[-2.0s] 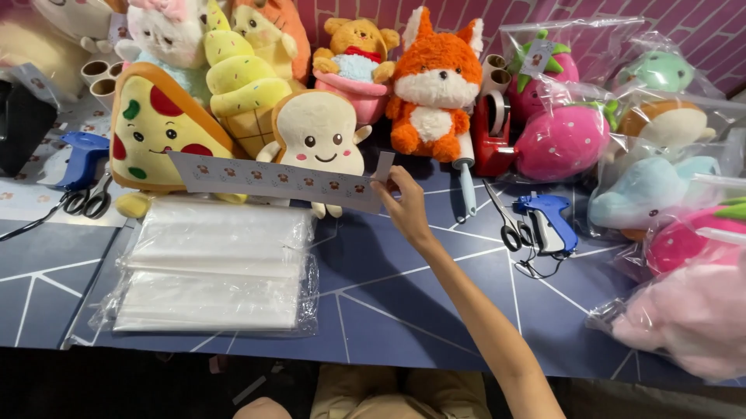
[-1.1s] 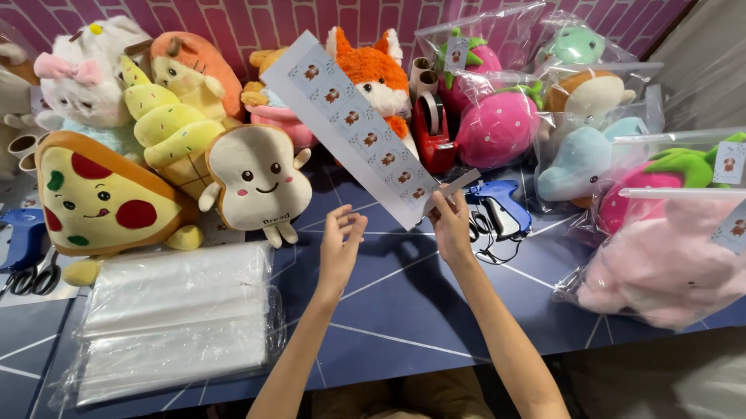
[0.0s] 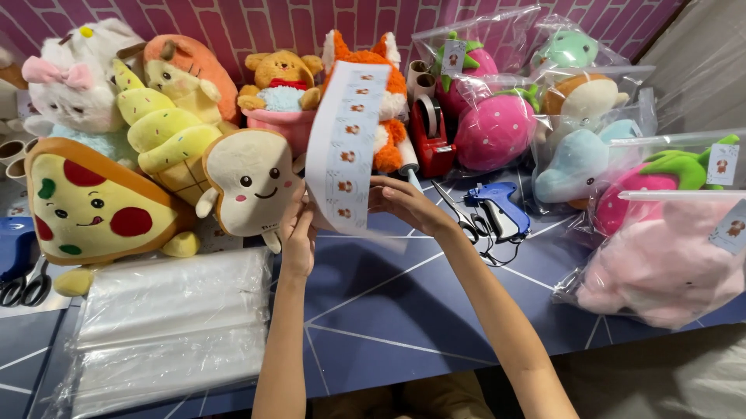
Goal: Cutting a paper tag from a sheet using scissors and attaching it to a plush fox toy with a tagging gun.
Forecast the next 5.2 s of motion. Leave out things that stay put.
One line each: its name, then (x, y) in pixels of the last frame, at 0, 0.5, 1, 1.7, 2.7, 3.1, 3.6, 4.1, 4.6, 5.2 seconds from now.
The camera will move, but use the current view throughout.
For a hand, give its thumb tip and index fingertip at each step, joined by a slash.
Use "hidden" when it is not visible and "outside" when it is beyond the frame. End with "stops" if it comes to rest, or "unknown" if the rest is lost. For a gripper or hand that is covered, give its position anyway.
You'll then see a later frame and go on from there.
paper sheet of printed bear tags: (347, 149) (397, 191) (406, 180) (368, 174) (321, 206) (318, 204) (313, 204) (289, 202) (298, 199) (301, 205)
black-handled scissors: (464, 218) (464, 218) (464, 218) (464, 218) (461, 216) (462, 218) (477, 224) (439, 246) (410, 234) (399, 230)
left hand: (309, 205)/(305, 179) (307, 207)/(322, 189) (368, 216)/(370, 213) (327, 202)/(339, 203) (368, 211)/(371, 218) (366, 213)/(369, 218) (362, 213)/(364, 215) (339, 201)/(349, 204) (348, 207)/(358, 209) (361, 209)/(364, 210)
right hand: (382, 189)/(360, 180) (448, 164)/(426, 151) (451, 169)/(437, 169) (457, 175)/(439, 173) (472, 213)/(471, 213) (480, 231)/(488, 228) (494, 243)/(486, 243) (434, 271)/(433, 264) (399, 255)/(402, 253) (388, 247)/(391, 248)

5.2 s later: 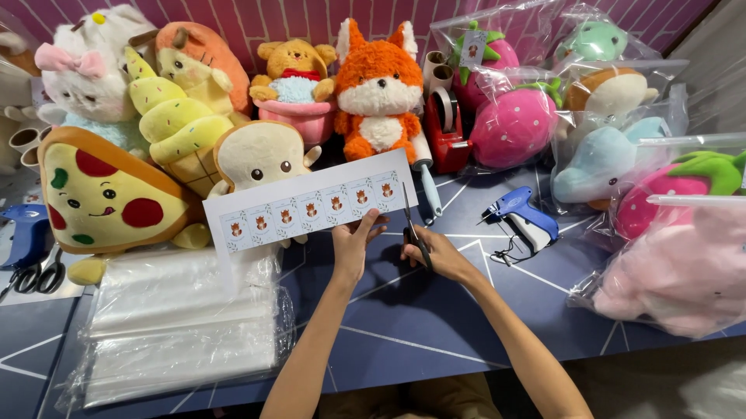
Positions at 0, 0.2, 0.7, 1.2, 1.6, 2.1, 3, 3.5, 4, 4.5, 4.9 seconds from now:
left hand: (372, 207)/(376, 208) (378, 207)/(377, 209) (380, 210)/(378, 210) (381, 211)/(379, 214) (380, 209)/(380, 212) (381, 210)/(380, 214) (387, 216)/(383, 221) (391, 218)/(376, 218) (388, 216)/(385, 221) (388, 215)/(387, 222) unknown

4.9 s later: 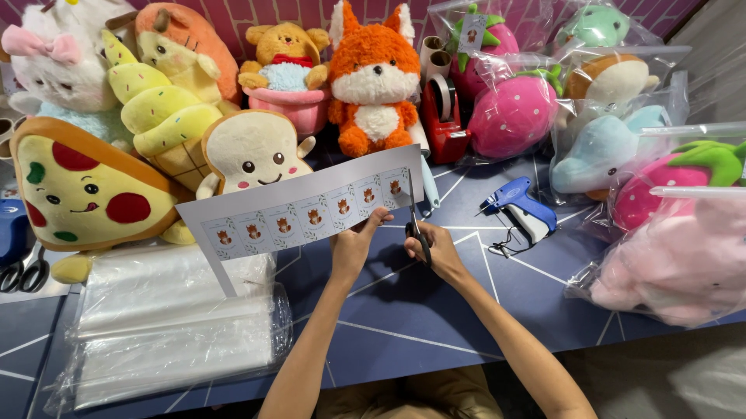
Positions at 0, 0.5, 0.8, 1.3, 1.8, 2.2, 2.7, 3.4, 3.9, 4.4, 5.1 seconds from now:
paper sheet of printed bear tags: (308, 207) (307, 207) (308, 207) (308, 208) (309, 208) (309, 208) (309, 209) (317, 209) (318, 210) (319, 211) (318, 189)

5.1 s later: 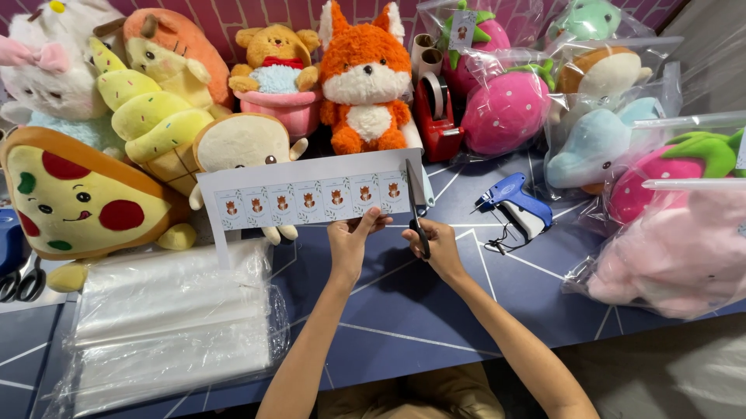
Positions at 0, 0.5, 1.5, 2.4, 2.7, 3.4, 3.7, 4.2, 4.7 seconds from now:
paper sheet of printed bear tags: (310, 192) (309, 194) (296, 203) stops
black-handled scissors: (416, 214) (413, 218) (406, 227) stops
right hand: (399, 229)/(415, 247) (399, 236)/(406, 246) (389, 247)/(395, 252) (390, 245)/(397, 249) stops

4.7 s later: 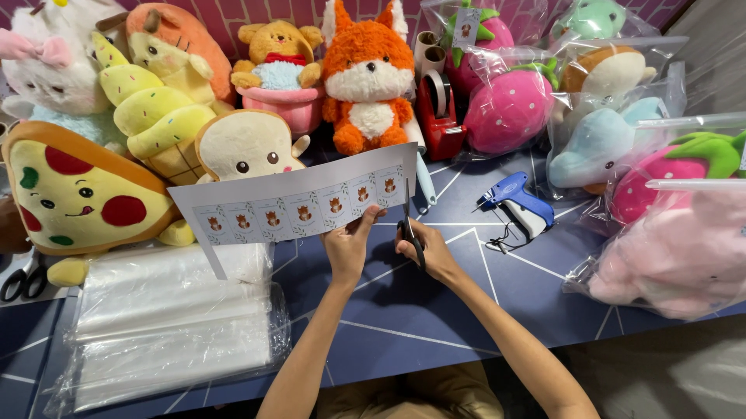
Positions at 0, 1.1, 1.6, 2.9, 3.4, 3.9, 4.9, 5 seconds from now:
paper sheet of printed bear tags: (300, 203) (300, 204) (299, 205) (280, 202) (309, 191) (349, 195) (291, 202) (295, 201)
black-handled scissors: (409, 222) (409, 222) (408, 222) (433, 220) (479, 187) (478, 192) (407, 241) (407, 233)
left hand: (378, 205)/(378, 214) (381, 205)/(377, 212) (379, 204)/(376, 212) (357, 199)/(355, 200) (375, 209)/(382, 216) (413, 226)/(402, 221) (345, 199)/(346, 203) (349, 202)/(351, 206)
right hand: (391, 241)/(396, 242) (393, 243)/(397, 245) (392, 241)/(400, 247) (422, 244)/(425, 248) (447, 202)/(444, 189) (439, 203)/(445, 207) (395, 263)/(411, 259) (394, 258)/(408, 256)

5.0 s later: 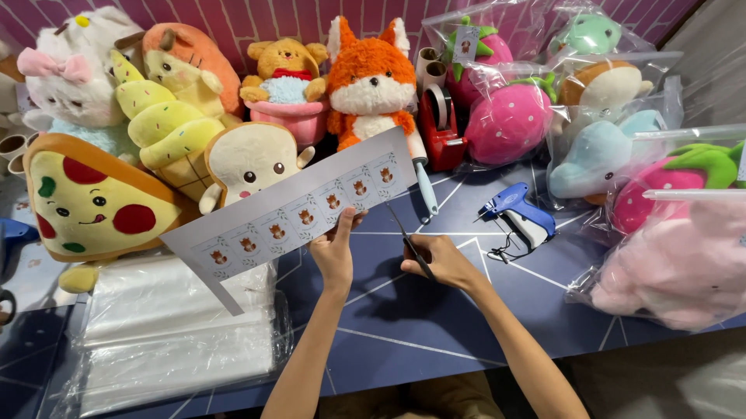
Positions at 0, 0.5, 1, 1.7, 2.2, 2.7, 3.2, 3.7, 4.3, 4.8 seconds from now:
paper sheet of printed bear tags: (300, 209) (331, 208) stops
left hand: (351, 211)/(354, 215) (379, 218)/(375, 211) (382, 219)/(375, 212) (387, 220)/(382, 219) stops
right hand: (395, 267)/(410, 265) (397, 252)/(400, 254) (395, 250)/(400, 255) (395, 252)/(397, 251) (395, 251)/(396, 251) (394, 251)/(396, 251) (394, 252)/(396, 251) (394, 251)/(396, 252) (395, 249)/(400, 256) (394, 247)/(403, 258)

